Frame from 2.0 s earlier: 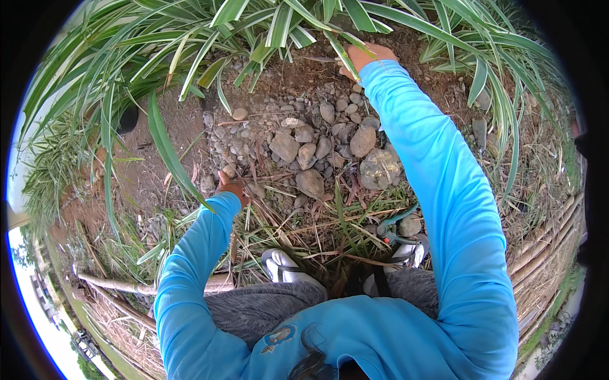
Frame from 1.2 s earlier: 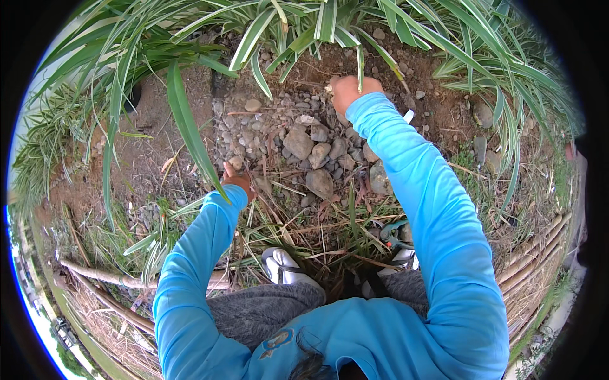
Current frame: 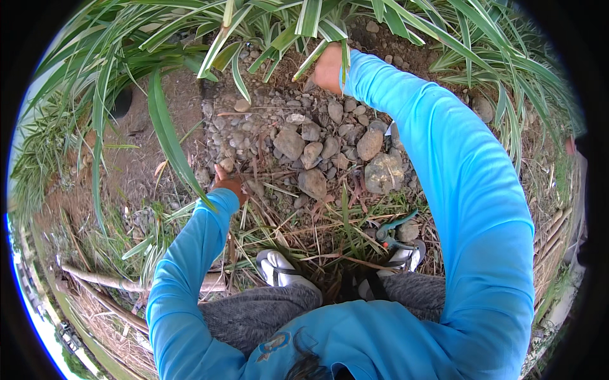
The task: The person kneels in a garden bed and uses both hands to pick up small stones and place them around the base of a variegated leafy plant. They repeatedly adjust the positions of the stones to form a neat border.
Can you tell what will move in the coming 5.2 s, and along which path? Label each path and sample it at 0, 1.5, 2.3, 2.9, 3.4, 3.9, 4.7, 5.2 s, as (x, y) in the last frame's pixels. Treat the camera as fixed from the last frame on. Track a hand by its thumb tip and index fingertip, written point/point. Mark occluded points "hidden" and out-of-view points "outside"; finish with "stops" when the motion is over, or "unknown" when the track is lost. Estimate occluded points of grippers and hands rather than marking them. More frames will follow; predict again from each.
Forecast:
wooden-handled machete knife: (312, 80) (327, 89) (325, 87) (305, 90) (343, 69) (342, 76) (402, 80) (406, 79)
right hand: (336, 79)/(334, 76) (338, 102)/(344, 96) (331, 98)/(346, 92) (318, 101)/(321, 89) (353, 75)/(365, 69) (359, 82)/(361, 78) (412, 94)/(418, 83) (423, 88)/(421, 84)

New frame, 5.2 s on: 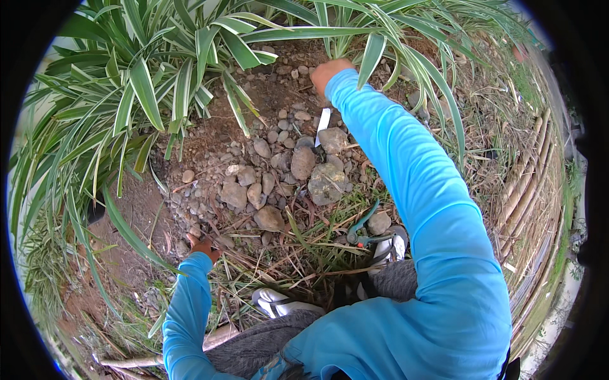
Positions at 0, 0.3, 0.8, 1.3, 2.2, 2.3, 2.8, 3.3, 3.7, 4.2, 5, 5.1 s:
wooden-handled machete knife: (310, 86) (330, 69) (335, 69) (340, 68) (330, 57) (332, 65) (320, 67) (332, 82) (375, 152) (379, 175) (371, 157) (371, 157)
right hand: (329, 85)/(327, 82) (355, 67)/(347, 60) (380, 92)/(374, 86) (360, 72)/(358, 70) (350, 67)/(341, 59) (351, 68)/(342, 61) (339, 71)/(330, 64) (334, 91)/(340, 81) (394, 180)/(389, 154) (391, 175)/(385, 166) (326, 168)/(331, 155) (323, 183)/(332, 160)

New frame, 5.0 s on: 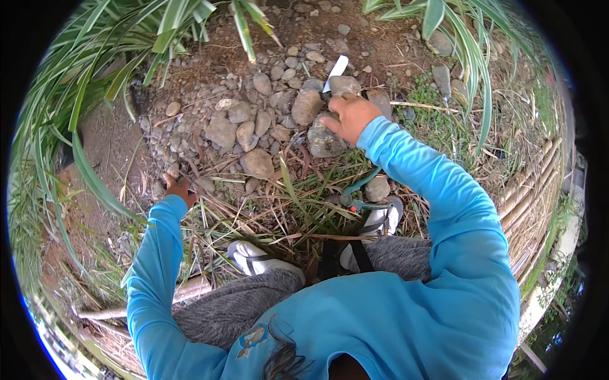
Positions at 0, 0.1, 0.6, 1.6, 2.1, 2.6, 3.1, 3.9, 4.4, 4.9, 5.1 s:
large speckled greenish stone: (326, 137) (326, 133) (321, 143) (314, 163) (304, 167) (146, 102) (150, 94) (144, 93) stops
angular gray stone: (220, 131) (220, 131) (220, 131) (220, 131) (220, 131) (220, 131) (220, 131) (220, 131) (220, 131) (227, 116) (228, 113)
left hand: (196, 196)/(185, 180) (198, 193)/(187, 177) (204, 188)/(192, 170) (171, 193)/(169, 190) (164, 190)/(146, 187) (175, 197)/(161, 192) (181, 206)/(166, 198) (175, 195)/(161, 190) (155, 179)/(148, 180) (187, 189)/(165, 165) (198, 192)/(171, 168)
right hand: (332, 114)/(339, 102) (325, 130)/(338, 108) (323, 158)/(329, 118) (331, 176)/(310, 144) (316, 177)/(302, 149) (157, 109)/(148, 75) (155, 106)/(148, 80) (172, 136)/(164, 123) (288, 160)/(285, 150) (224, 136)/(211, 125) (228, 133)/(212, 119)

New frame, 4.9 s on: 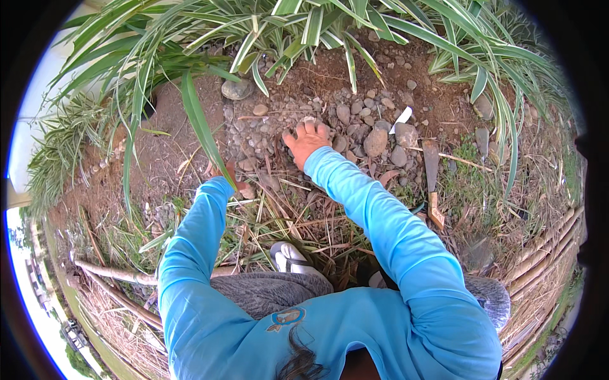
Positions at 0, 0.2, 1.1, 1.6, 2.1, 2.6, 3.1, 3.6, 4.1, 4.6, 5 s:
angular gray stone: (309, 133) (308, 132) (298, 137) (264, 86) (264, 89) (264, 85) (261, 91) (263, 85) stops
left hand: (246, 187)/(230, 159) (255, 193)/(235, 164) (259, 195)/(238, 166) (253, 190)/(237, 161) (244, 177)/(239, 158) (254, 205)/(240, 174) (257, 183)/(244, 158) (257, 194)/(236, 169) (253, 192)/(227, 165) (250, 194)/(222, 164) (252, 197)/(225, 165)
right hand: (300, 149)/(291, 137) (303, 149)/(291, 132) (307, 152)/(293, 135) (271, 93)/(266, 73) (271, 93)/(266, 73) (262, 96)/(261, 74) (265, 98)/(260, 76) (272, 154)/(266, 138) (387, 125)/(387, 120) (436, 178)/(449, 183) (433, 193)/(443, 194)

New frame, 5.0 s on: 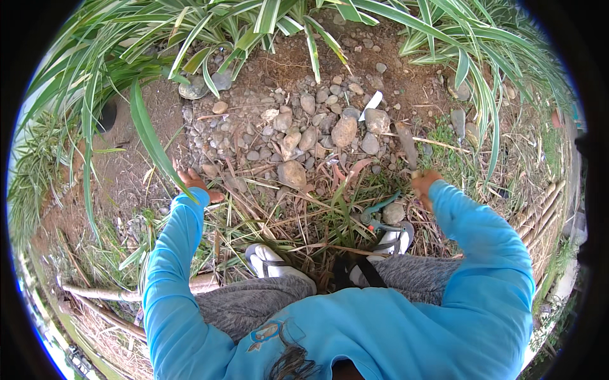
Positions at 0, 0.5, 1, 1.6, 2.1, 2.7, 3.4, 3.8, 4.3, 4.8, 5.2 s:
wooden-handled machete knife: (412, 161) (304, 89) (277, 75) (270, 76) (281, 80) (291, 59) (291, 71) (365, 59) (416, 149) (407, 134) (407, 134)
right hand: (409, 179)/(420, 179) (328, 106)/(328, 91) (290, 81)/(288, 70) (285, 79)/(284, 70) (297, 84)/(295, 74) (307, 63)/(308, 54) (310, 70)/(309, 64) (372, 70)/(376, 62) (414, 180)/(415, 165) (364, 137)/(362, 130) (361, 131)/(343, 115)

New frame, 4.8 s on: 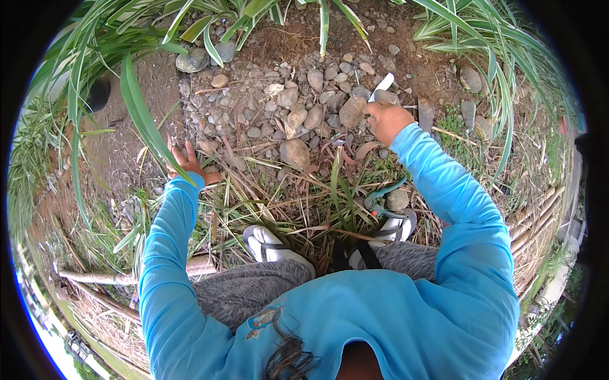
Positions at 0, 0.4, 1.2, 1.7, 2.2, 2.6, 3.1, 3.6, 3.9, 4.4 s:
oval brown stone: (352, 111) (351, 113) (267, 40) (262, 47) (257, 52) (269, 54) (263, 49) (291, 47) (256, 65) (249, 55)
left hand: (219, 176)/(187, 144) (218, 178)/(189, 145) (221, 184)/(187, 147) (221, 189)/(203, 167) (220, 185)/(189, 147) (222, 179)/(187, 145) (222, 183)/(190, 144) (223, 183)/(187, 147) stops
right hand: (374, 119)/(371, 112) (369, 112)/(352, 95) (268, 52)/(277, 32) (260, 59)/(257, 43) (271, 58)/(269, 37) (336, 58)/(337, 45) (265, 64)/(256, 59) (291, 41)/(287, 42) (262, 72)/(264, 49) (258, 58)/(253, 43)

